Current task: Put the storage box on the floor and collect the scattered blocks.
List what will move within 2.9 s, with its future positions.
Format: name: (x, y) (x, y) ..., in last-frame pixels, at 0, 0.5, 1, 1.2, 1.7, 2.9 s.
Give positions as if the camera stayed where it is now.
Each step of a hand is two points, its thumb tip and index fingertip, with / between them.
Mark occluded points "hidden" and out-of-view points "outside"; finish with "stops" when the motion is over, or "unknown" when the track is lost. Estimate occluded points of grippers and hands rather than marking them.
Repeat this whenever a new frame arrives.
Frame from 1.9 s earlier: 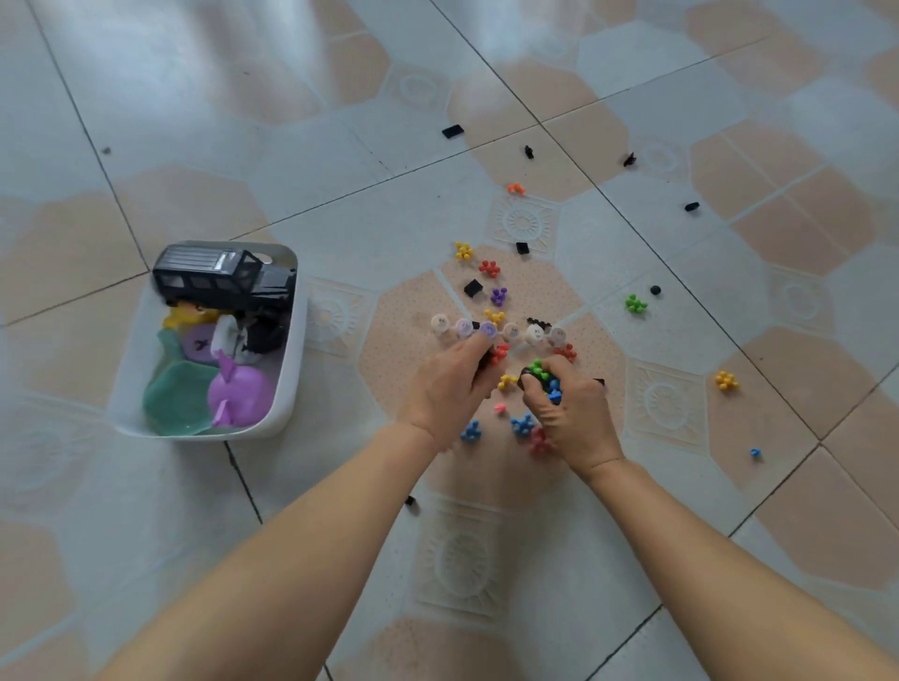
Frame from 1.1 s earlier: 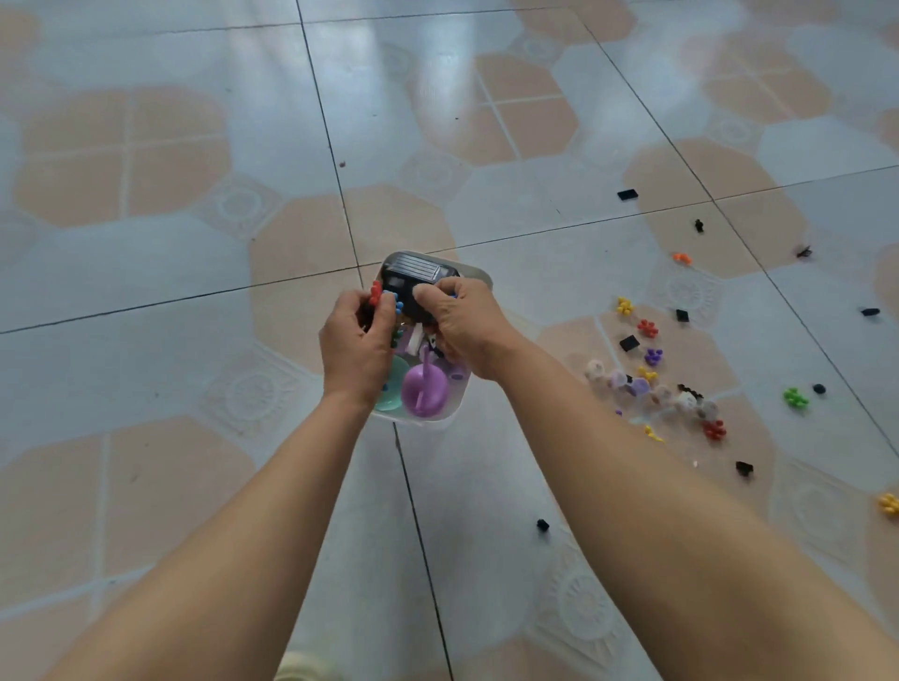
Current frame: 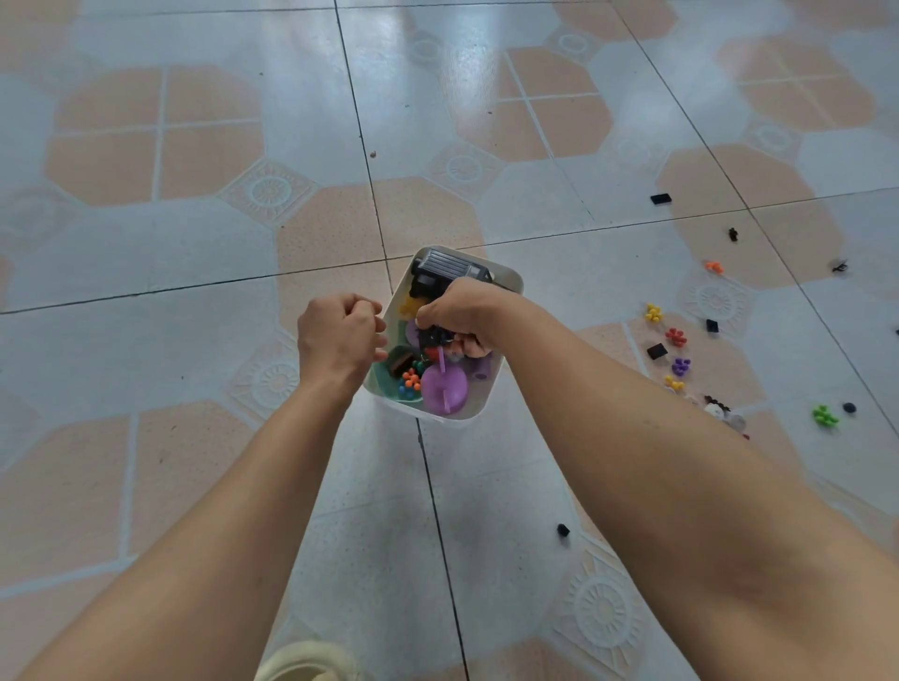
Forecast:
handful of green and blue blocks: (447, 337) (422, 343) stops
left hand: (360, 304)/(381, 308) (370, 308)/(394, 306) (533, 353)/(561, 352) (594, 413)/(617, 416) (597, 432)/(610, 412) (700, 336)/(702, 294)
right hand: (421, 322)/(434, 331) (433, 307)/(443, 324) (605, 418)/(601, 420) (563, 522)/(578, 506) (660, 516)/(651, 504) (841, 408)/(872, 395)

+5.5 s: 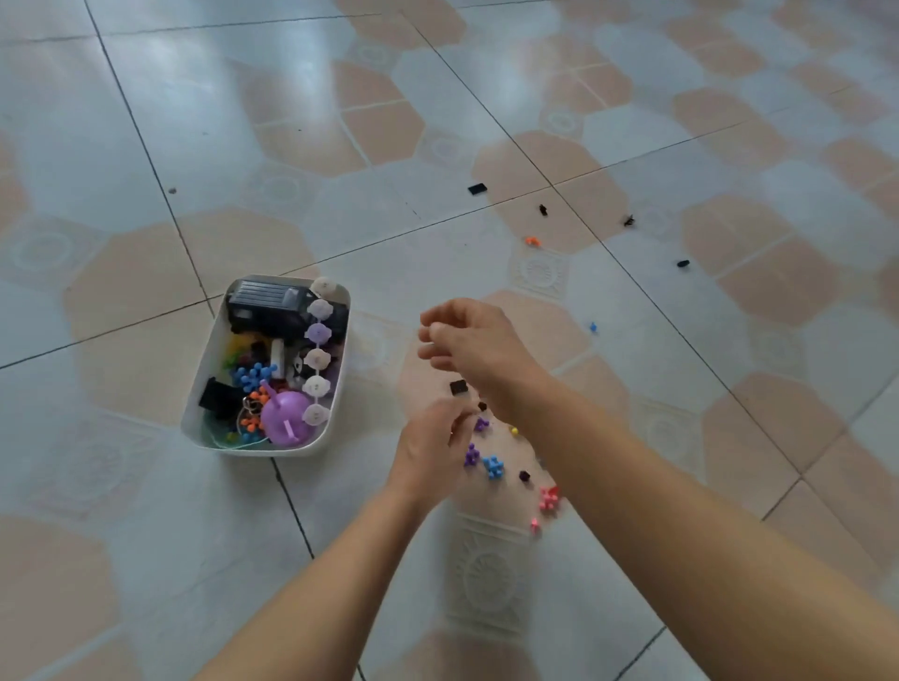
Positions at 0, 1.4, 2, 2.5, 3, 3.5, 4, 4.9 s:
handful of purple, yellow and blue blocks: hidden (475, 428) (422, 321) (215, 351) (241, 421) stops
handful of mixed colorful blocks: hidden (520, 423) (490, 384) (354, 353) (304, 349) (241, 373) stops
left hand: (466, 414)/(472, 415) (507, 408)/(493, 409) (434, 310)/(447, 321) (201, 337)/(204, 338) (179, 340)/(218, 326) (159, 310)/(213, 307) (457, 375)/(472, 369) (502, 438)/(499, 386)
right hand: (436, 330)/(419, 323) (516, 411)/(523, 411) (476, 362)/(482, 376) (323, 322)/(321, 333) (268, 323)/(267, 331) (256, 323)/(267, 330) (530, 419)/(531, 411) (534, 434)/(575, 410)

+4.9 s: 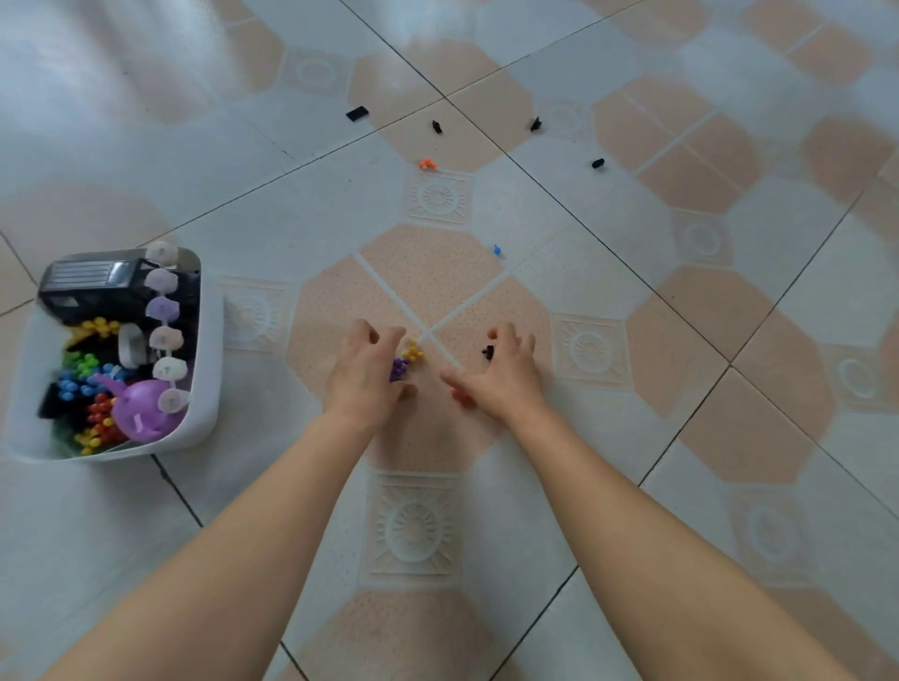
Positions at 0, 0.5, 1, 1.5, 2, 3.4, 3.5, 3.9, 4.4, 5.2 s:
handful of purple and yellow blocks: (403, 364) (428, 353) (392, 326) (420, 338) (393, 311) hidden hidden hidden hidden hidden
handful of pink, red and black blocks: (471, 389) (462, 379) (512, 338) (511, 334) (480, 333) (55, 362) (55, 362) hidden hidden hidden
small rounded black block: (597, 163) (597, 163) (597, 163) (597, 163) (597, 163) (597, 163) (597, 163) (597, 163) (592, 150) (582, 129)
left hand: (412, 383)/(402, 329) (426, 358)/(435, 340) (396, 334)/(392, 312) (443, 341)/(434, 331) (423, 308)/(415, 315) (16, 168)/(41, 190) (8, 103)/(38, 132) (199, 21)/(233, 57) (502, 160)/(500, 161) (463, 155)/(486, 145)
right hand: (445, 373)/(488, 340) (464, 379)/(450, 368) (530, 344)/(515, 322) (479, 339)/(498, 330) (458, 324)/(469, 322) (102, 295)/(83, 275) (101, 269)/(84, 260) (287, 137)/(271, 141) (600, 118)/(586, 116) (581, 137)/(578, 129)

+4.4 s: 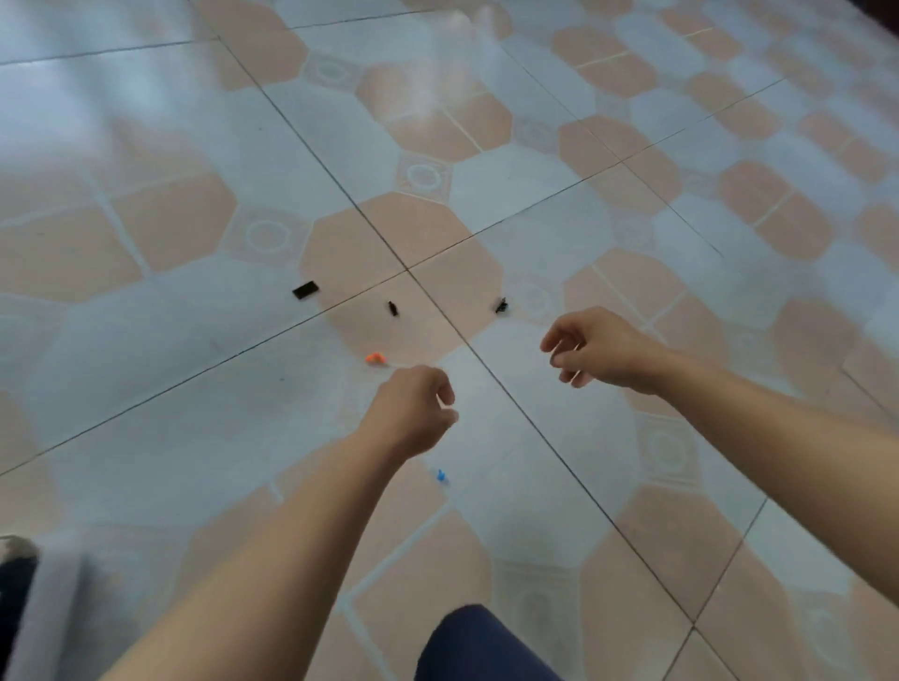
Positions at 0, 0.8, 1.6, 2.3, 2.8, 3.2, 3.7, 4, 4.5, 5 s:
flat black rectangular block: (305, 289) (305, 289) (305, 289) (314, 299) (196, 324) outside hidden hidden hidden hidden
thin black peg block: (393, 307) (393, 307) (393, 307) (396, 310) (300, 354) outside hidden hidden hidden hidden
angular black block: (501, 306) (501, 306) (434, 300) (369, 327) (303, 353) outside hidden hidden hidden hidden
small rounded black block: (559, 346) (550, 327) hidden hidden (300, 354) outside hidden hidden hidden hidden
small orange block: (375, 359) hidden hidden hidden hidden outside hidden hidden hidden hidden
left hand: (451, 410)/(449, 404) (416, 362)/(442, 356) (325, 313)/(347, 309) (301, 288)/(296, 301) (190, 327)/(207, 314) outside outside outside outside outside
right hand: (564, 361)/(549, 355) (549, 333)/(545, 329) (434, 294)/(421, 293) (397, 310)/(392, 311) (283, 341)/(266, 345) outside outside (9, 673)/(39, 668) (24, 675)/(7, 650) outside

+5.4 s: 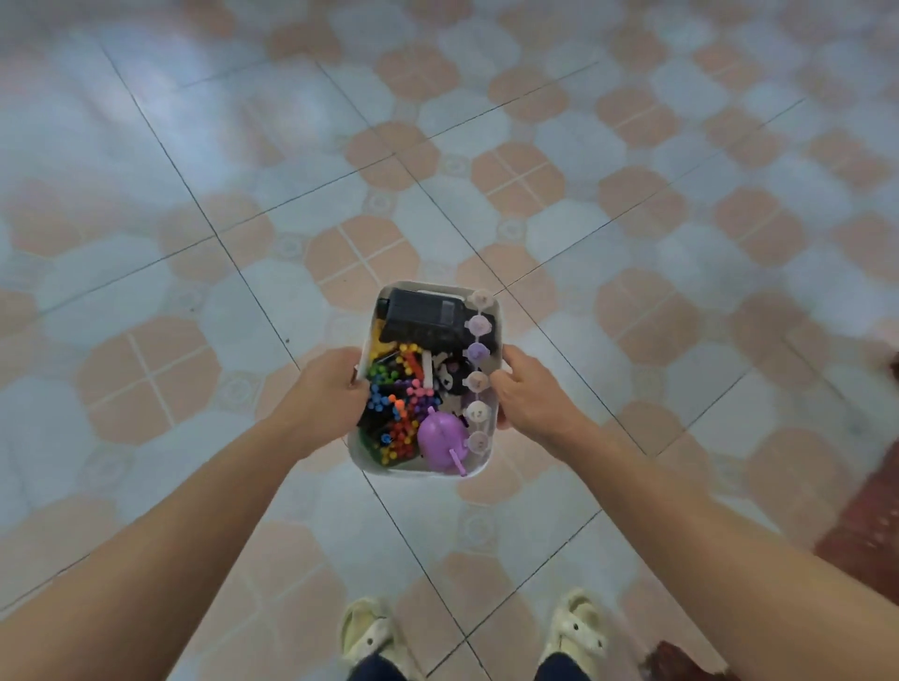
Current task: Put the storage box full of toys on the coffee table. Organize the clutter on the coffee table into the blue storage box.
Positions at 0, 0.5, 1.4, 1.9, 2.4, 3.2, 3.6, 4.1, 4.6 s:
white storage box of toys: (424, 379) (424, 379) (424, 379) (424, 379) (424, 379) outside outside stops
left hand: (355, 380)/(368, 384) outside unknown
right hand: (493, 370)/(476, 357) outside unknown

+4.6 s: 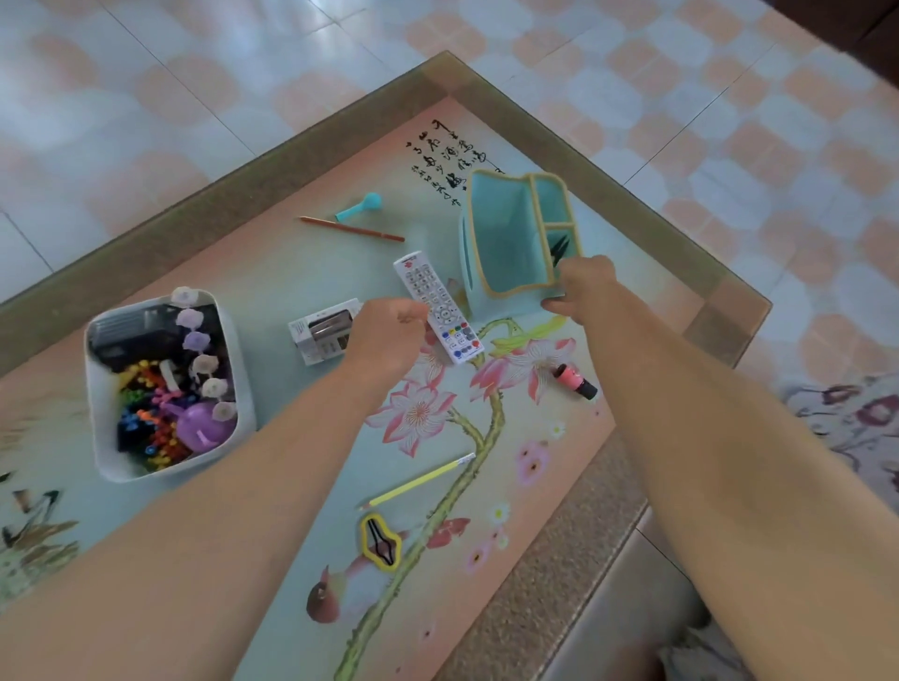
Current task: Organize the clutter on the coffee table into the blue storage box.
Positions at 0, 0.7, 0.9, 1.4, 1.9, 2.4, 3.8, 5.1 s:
blue desk organizer: (517, 241) (444, 338) (435, 405) (384, 397) stops
white remote control: (437, 306) (437, 306) (437, 306) (437, 306) (437, 306) (436, 306) (320, 349) (314, 345)
small white blister pack: (324, 331) (324, 331) (324, 331) (324, 331) (324, 331) (324, 331) (324, 331) (337, 240)
left hand: (412, 319)/(427, 304) (322, 294)/(363, 326) (339, 416)/(344, 424) (310, 486)/(326, 469) (278, 380)/(270, 369) (309, 339)/(307, 312) (254, 404)/(261, 357) (231, 352)/(247, 309)
right hand: (553, 262)/(562, 271) (551, 341)/(524, 331) (536, 384)/(498, 379) (433, 328)/(427, 333) (440, 283)/(440, 294) (418, 321)/(437, 299) (329, 374)/(315, 353) (339, 221)/(336, 205)

